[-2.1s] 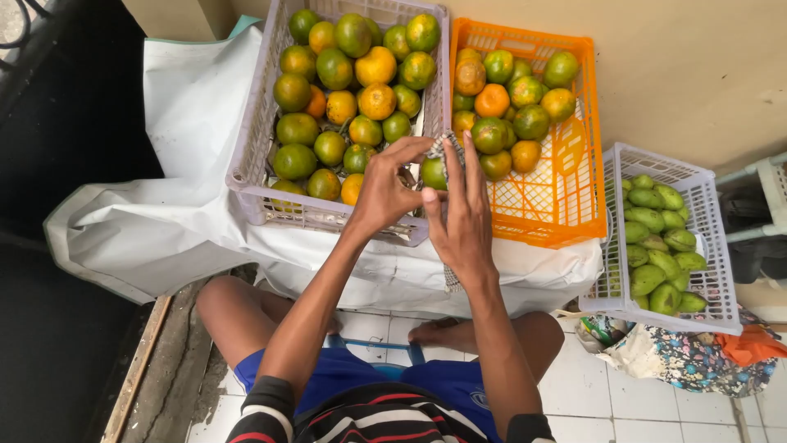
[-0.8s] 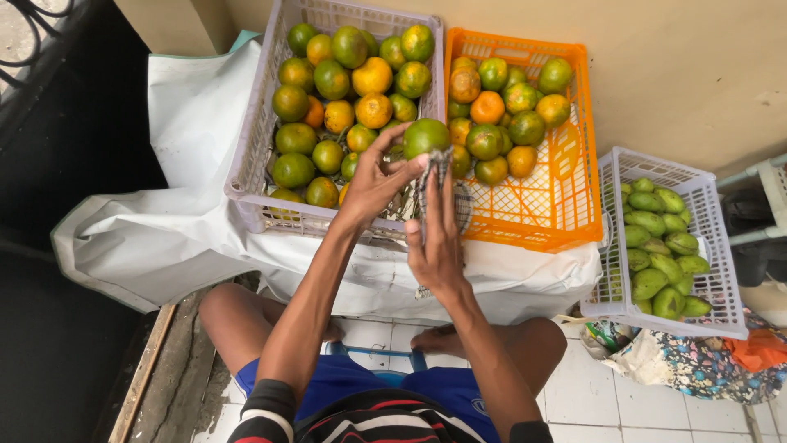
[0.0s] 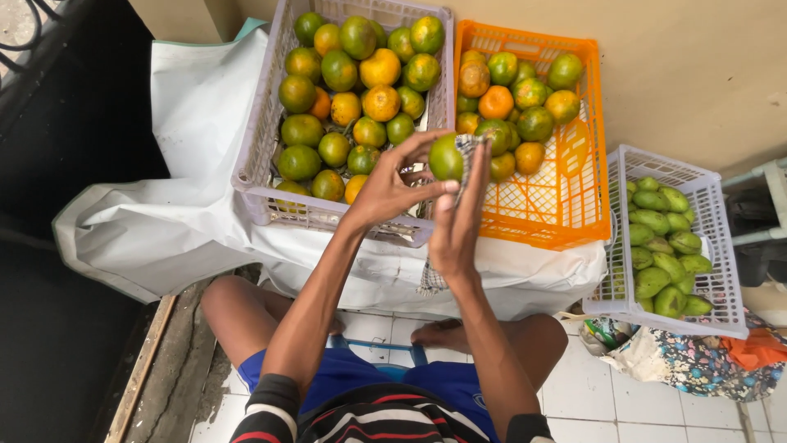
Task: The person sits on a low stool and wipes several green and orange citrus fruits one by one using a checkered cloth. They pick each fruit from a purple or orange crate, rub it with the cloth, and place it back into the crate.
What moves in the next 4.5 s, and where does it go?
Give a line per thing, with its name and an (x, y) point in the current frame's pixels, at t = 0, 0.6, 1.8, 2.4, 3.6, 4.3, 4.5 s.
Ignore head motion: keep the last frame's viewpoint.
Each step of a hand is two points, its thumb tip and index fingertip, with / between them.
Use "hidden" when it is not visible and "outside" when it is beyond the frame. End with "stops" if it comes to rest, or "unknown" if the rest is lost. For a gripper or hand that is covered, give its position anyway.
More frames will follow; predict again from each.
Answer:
checkered cloth: (466, 160) (466, 160) (458, 169) (467, 168) (464, 164) (437, 251) (453, 147)
green citrus fruit: (449, 158) (454, 174) (445, 150) (449, 160) (443, 158) (444, 177) (439, 168)
left hand: (456, 189)/(450, 126) (454, 207)/(457, 142) (449, 182)/(441, 122) (454, 189)/(450, 127) (450, 187)/(443, 126) (450, 203)/(450, 151) (448, 191)/(441, 141)
right hand: (451, 197)/(479, 144) (468, 198)/(485, 145) (431, 207)/(458, 155) (435, 205)/(464, 158) (432, 199)/(465, 149) (442, 180)/(452, 135) (431, 191)/(453, 138)

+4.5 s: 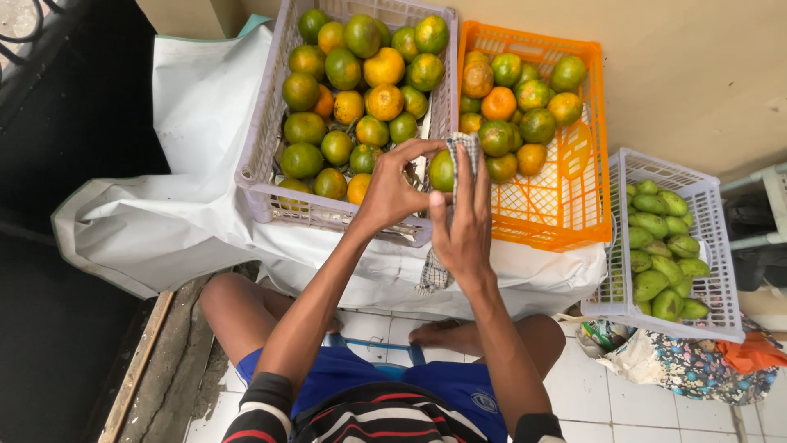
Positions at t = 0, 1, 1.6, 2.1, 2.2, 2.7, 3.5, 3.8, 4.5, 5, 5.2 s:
checkered cloth: (460, 150) (443, 257) (460, 154) (436, 258) (439, 259) (461, 166) (451, 231) (462, 187) (445, 166) stops
green citrus fruit: (445, 171) (463, 181) (447, 178) (444, 182) (453, 188) (447, 178) (458, 186) (445, 149) stops
left hand: (453, 194)/(447, 144) (465, 209)/(471, 148) (455, 200)/(451, 150) (449, 205)/(454, 155) (452, 216)/(454, 158) (453, 205)/(453, 147) (456, 221)/(462, 155) (457, 183)/(444, 121) (447, 184)/(436, 129) (449, 178)/(436, 128) (452, 197)/(446, 146)
right hand: (438, 193)/(460, 141) (489, 187)/(482, 141) (458, 190)/(457, 142) (446, 197)/(449, 153) (481, 186)/(455, 159) (455, 197)/(464, 147) (498, 181)/(488, 141) (450, 221)/(468, 170) (415, 213)/(441, 160) (419, 208)/(436, 157) (424, 201)/(437, 151)

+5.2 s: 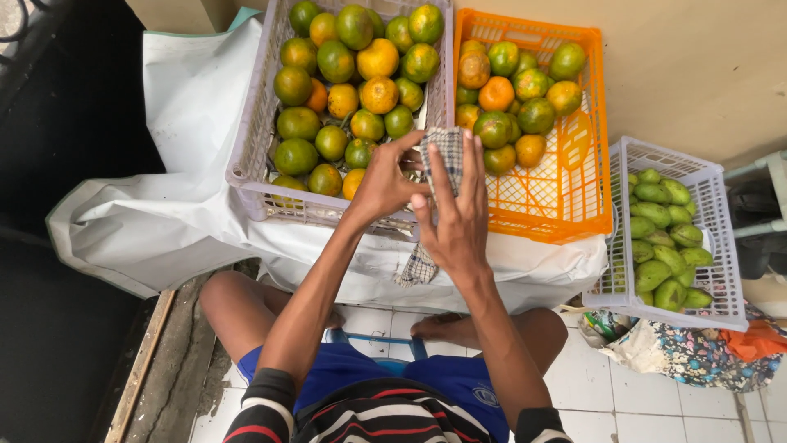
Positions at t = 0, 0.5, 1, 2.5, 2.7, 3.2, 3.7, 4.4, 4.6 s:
checkered cloth: (443, 158) (456, 157) (462, 169) (432, 243) (455, 170) (453, 172) (427, 252) (455, 183) (455, 182)
green citrus fruit: (439, 139) (437, 155) (438, 142) (446, 163) (434, 139) (443, 149) (448, 161) (442, 146) (441, 141)
left hand: (448, 191)/(442, 139) (452, 184)/(442, 119) (450, 170)/(438, 114) (454, 196)/(450, 133) (450, 163)/(431, 110) (448, 179)/(433, 119) (454, 191)/(450, 133) (452, 176)/(441, 122) (450, 173)/(436, 119)
right hand: (418, 197)/(431, 145) (432, 206)/(454, 150) (445, 207)/(467, 151) (479, 175)/(460, 124) (440, 200)/(464, 142) (444, 204)/(463, 137) (466, 181)/(467, 132) (434, 198)/(478, 146) (441, 203)/(465, 151)

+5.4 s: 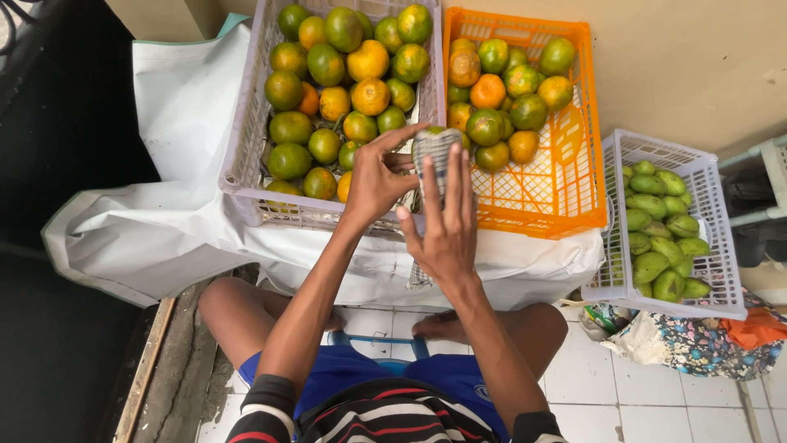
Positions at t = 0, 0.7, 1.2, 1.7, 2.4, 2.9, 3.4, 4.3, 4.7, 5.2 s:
checkered cloth: (434, 158) (426, 156) (444, 164) (436, 230) (439, 158) (448, 170) (443, 220) (429, 240) (439, 239) (536, 234)
green citrus fruit: (433, 138) (422, 131) (436, 166) (439, 163) (424, 131) (436, 150) (453, 165) (447, 169) (453, 177) (462, 158)
left hand: (440, 173)/(428, 123) (417, 162)/(410, 112) (439, 193)/(433, 137) (447, 195)/(440, 136) (433, 161)/(416, 115) (443, 184)/(429, 119) (455, 202)/(451, 136) (446, 199)/(450, 142) (452, 206)/(453, 153) (462, 187)/(461, 122)
right hand: (401, 209)/(426, 157) (395, 213)/(432, 148) (453, 182)/(455, 127) (466, 156)/(446, 122) (432, 201)/(453, 137) (471, 170)/(465, 127) (485, 139)/(453, 130) (475, 149)/(455, 122) (480, 157)/(459, 133) (624, 208)/(579, 194)

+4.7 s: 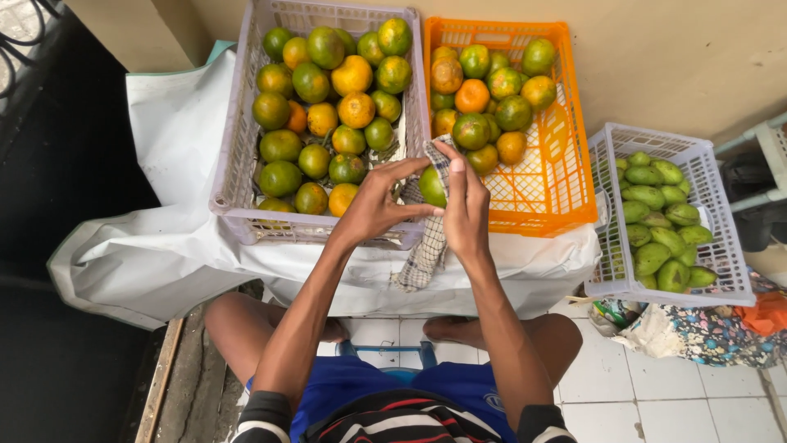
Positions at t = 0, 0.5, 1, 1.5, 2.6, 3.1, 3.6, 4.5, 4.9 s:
checkered cloth: (427, 246) (523, 235) (554, 253) (554, 254) (556, 248) (557, 227) (461, 204) (439, 160) (446, 152)
green citrus fruit: (435, 185) (443, 165) (483, 193) (482, 203) stops
yellow-green citrus fruit: (344, 199) (344, 199) (344, 199) (344, 199) (356, 204) (396, 135) (436, 160) (441, 187) (428, 153)
left hand: (438, 213)/(435, 161) (447, 193)/(440, 130) (472, 203)/(485, 176) (470, 196)/(487, 193) (353, 211)/(346, 191) (412, 153)/(378, 123) (441, 191)/(424, 133) (443, 212)/(439, 161) (436, 177)/(419, 129)
right hand: (459, 163)/(438, 141) (606, 203)/(563, 192) (585, 149)/(586, 147) (574, 150)/(579, 145) (568, 150)/(575, 149) (569, 157)/(595, 132) (487, 182)/(505, 151) (454, 179)/(453, 137) (450, 191)/(458, 142)

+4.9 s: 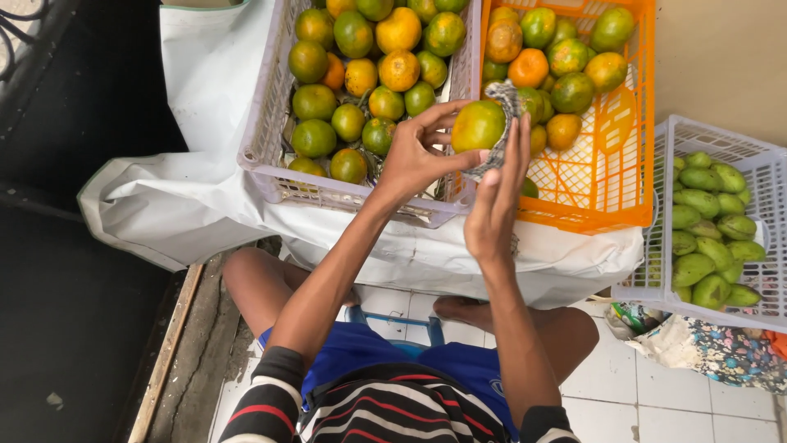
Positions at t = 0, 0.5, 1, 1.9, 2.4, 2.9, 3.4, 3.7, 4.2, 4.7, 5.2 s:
checkered cloth: (502, 129) (492, 139) (505, 145) (507, 156) (504, 134) (506, 123) (494, 124) (490, 151) (496, 165) (481, 160) (481, 149)
yellow-green citrus fruit: (478, 128) (493, 167) (480, 123) (494, 161) (483, 145) (470, 130) (466, 126) (485, 164) (482, 162) (485, 125) (483, 115)
left hand: (483, 156)/(471, 100) (493, 195)/(494, 140) (480, 153)/(467, 91) (499, 198)/(501, 128) (488, 174)/(491, 112) (471, 166)/(474, 100) (464, 164)/(468, 97) (487, 192)/(490, 122) (491, 204)/(500, 129) (474, 156)/(482, 100) (480, 157)/(478, 89)
right hand: (500, 174)/(516, 120) (532, 174)/(518, 121) (468, 197)/(503, 143) (556, 164)/(515, 114) (509, 167)/(525, 122) (462, 189)/(487, 132) (458, 200)/(474, 137) (540, 158)/(499, 113) (523, 192)/(524, 130) (494, 186)/(517, 131) (480, 192)/(510, 139)

